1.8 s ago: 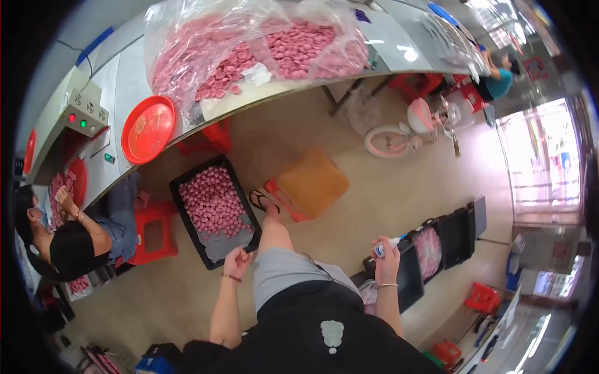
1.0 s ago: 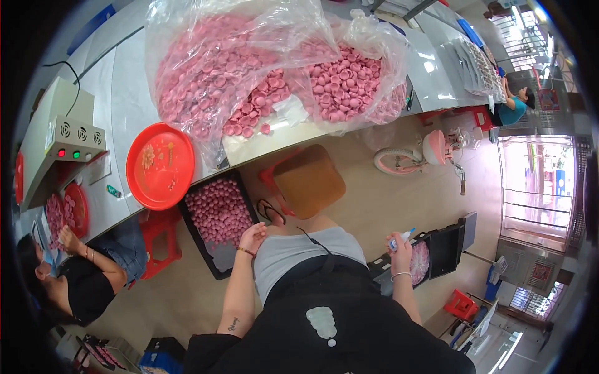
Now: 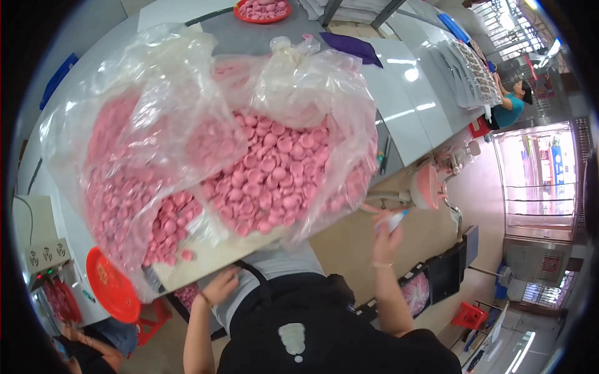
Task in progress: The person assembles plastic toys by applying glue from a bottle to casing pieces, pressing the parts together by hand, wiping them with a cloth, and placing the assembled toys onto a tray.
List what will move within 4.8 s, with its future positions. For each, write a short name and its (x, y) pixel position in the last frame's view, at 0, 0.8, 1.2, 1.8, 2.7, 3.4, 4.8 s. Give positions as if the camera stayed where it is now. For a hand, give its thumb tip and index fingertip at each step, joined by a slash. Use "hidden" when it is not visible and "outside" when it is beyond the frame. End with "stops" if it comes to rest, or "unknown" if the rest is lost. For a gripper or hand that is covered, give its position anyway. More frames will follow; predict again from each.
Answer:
glue bottle with blue nozzle: (394, 221) (373, 184) (371, 152) (370, 205) (328, 253) (249, 244) (251, 249)
clear plastic bag of pink casing halves: (285, 154) (280, 162) (285, 142) (285, 149) stops
crumpled white tissue: (206, 229) (206, 229) (206, 229) (226, 217) (232, 228) (222, 236) (226, 213)
left hand: (236, 283)/(238, 270) (278, 239)/(258, 229) (276, 203)/(274, 182) (255, 239)/(232, 223) (232, 245)/(229, 235) (212, 280)/(212, 280) (220, 215)/(213, 215)
right hand: (384, 219)/(384, 215) (371, 182)/(373, 173) (370, 149)/(369, 141) (375, 205)/(369, 193) (327, 258)/(320, 248) (241, 248)/(240, 237) (247, 253)/(244, 245)

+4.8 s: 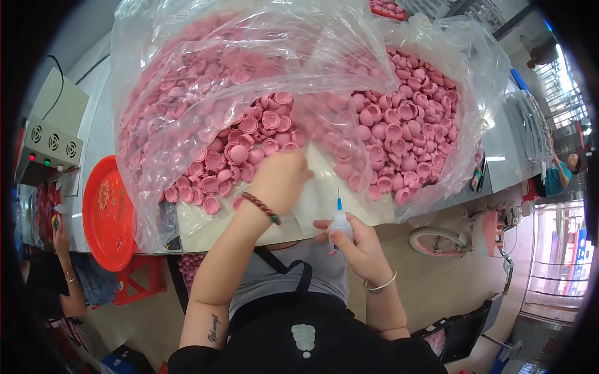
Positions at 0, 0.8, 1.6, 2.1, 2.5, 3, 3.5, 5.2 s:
glue bottle with blue nozzle: (340, 229) (331, 208) (354, 225) (327, 225) (323, 216) (323, 205) (329, 217) (499, 190)
crumpled white tissue: (316, 173) (122, 154) (159, 101) stops
flat white tissue: (316, 206) (299, 203) (304, 201) stops
pink plastic casing half: (242, 207) (242, 207) (242, 207) (244, 202) (287, 227) (287, 225) (295, 221) (269, 205)
left hand: (307, 173)/(299, 170) (100, 140)/(103, 140) (143, 68)/(140, 64) (253, 221)/(247, 207) (284, 234)/(283, 231) (283, 236)/(287, 208) (292, 239)/(286, 203) (273, 214)/(263, 186)
right hand: (334, 232)/(327, 223) (344, 201)/(327, 196) (365, 226)/(348, 218) (334, 235)/(323, 218) (345, 228)/(338, 203) (342, 223)/(337, 202) (338, 264)/(327, 214) (497, 188)/(504, 190)

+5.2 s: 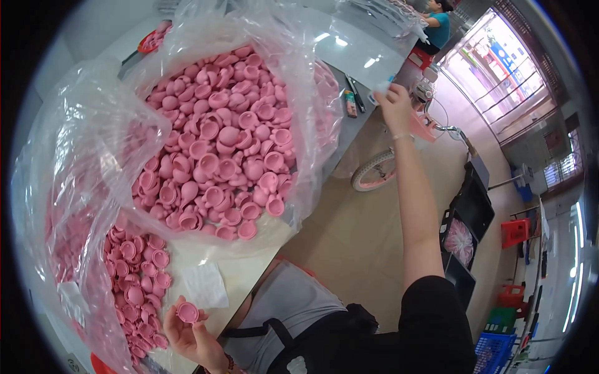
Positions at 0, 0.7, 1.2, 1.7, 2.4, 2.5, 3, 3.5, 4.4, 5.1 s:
glue bottle with blue nozzle: (380, 92) (365, 88) (365, 88) (365, 88) (365, 88) (365, 88) (365, 88) (365, 88) hidden (398, 97)
pink plastic casing half: (187, 312) (181, 315) (181, 316) (181, 316) (182, 317) (182, 317) (183, 316) (188, 315) (201, 304) (189, 317)
left hand: (194, 318)/(170, 303) (186, 322)/(163, 307) (188, 325)/(162, 308) (188, 324)/(162, 308) (189, 324)/(163, 308) (189, 324)/(163, 308) (191, 324)/(165, 308) (195, 323)/(169, 306) (217, 310)/(195, 294) (198, 325)/(174, 307)
right hand: (377, 91)/(387, 86) (349, 117)/(353, 112) (385, 74)/(388, 89) (383, 72)/(381, 76) (380, 70)/(382, 79) (380, 71)/(382, 78) (381, 70)/(384, 79) (387, 72)/(391, 83) (357, 89)/(358, 81) (405, 91)/(396, 91)

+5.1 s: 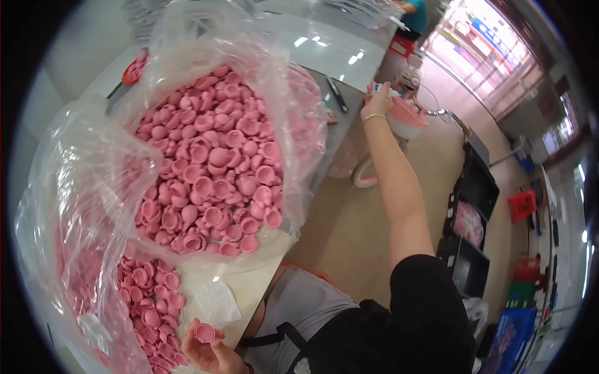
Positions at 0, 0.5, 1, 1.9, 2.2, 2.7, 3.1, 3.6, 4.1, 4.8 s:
glue bottle with blue nozzle: (382, 91) (394, 135) (370, 161) (209, 315) (210, 315) (211, 311) (207, 313) (204, 310) (210, 312) (210, 316)
pink plastic casing half: (204, 333) (201, 334) (204, 333) (215, 321) (217, 322) stops
left hand: (213, 340)/(189, 326) (210, 345)/(181, 328) (212, 338)/(184, 328) (227, 333)/(198, 315) (232, 335)/(203, 318) (235, 337)/(204, 319) (238, 337)/(206, 319) (239, 337)/(208, 319) (239, 330)/(210, 318) unknown
right hand: (389, 83)/(380, 84) (406, 133)/(395, 126) (400, 120)/(395, 112) (252, 290)/(226, 278) (235, 308)/(223, 294) (234, 302)/(225, 294) (231, 304)/(220, 291) (237, 294)/(223, 285) (242, 298)/(226, 285) (246, 296)/(232, 295)

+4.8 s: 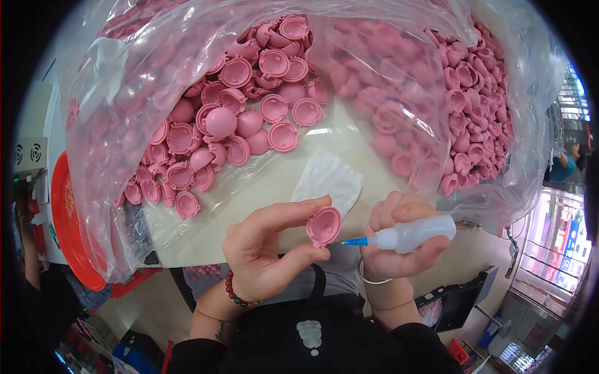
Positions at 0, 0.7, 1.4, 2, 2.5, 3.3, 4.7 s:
glue bottle with blue nozzle: (416, 234) (454, 239) (518, 188) hidden hidden hidden hidden
pink plastic casing half: (326, 225) (322, 227) (290, 221) (283, 219) (270, 231) (298, 227) (265, 226)
pink plastic casing half: hidden hidden hidden hidden (335, 165) (365, 204) hidden
right hand: (450, 246)/(392, 215) (474, 259)/(462, 209) (515, 186)/(522, 187) (431, 244)/(448, 223) (332, 181)/(330, 147) (371, 217)/(372, 191) (476, 116)/(506, 83)

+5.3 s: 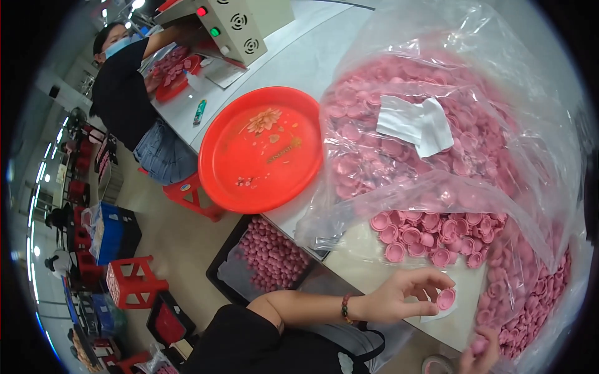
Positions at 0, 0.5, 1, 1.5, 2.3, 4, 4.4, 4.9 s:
pink plastic casing half: (478, 346) (464, 328) (469, 326) stops
left hand: (434, 313)/(450, 285) (437, 313)/(453, 285) (440, 309)/(457, 283) (443, 310)/(462, 285) (444, 308)/(463, 282) (442, 311)/(462, 287) (441, 314)/(460, 289) (439, 316)/(459, 291)
right hand: (472, 343)/(482, 327) (462, 334)/(472, 318) (466, 330)/(477, 320) (469, 325)/(480, 315) (468, 325)/(479, 317) stops

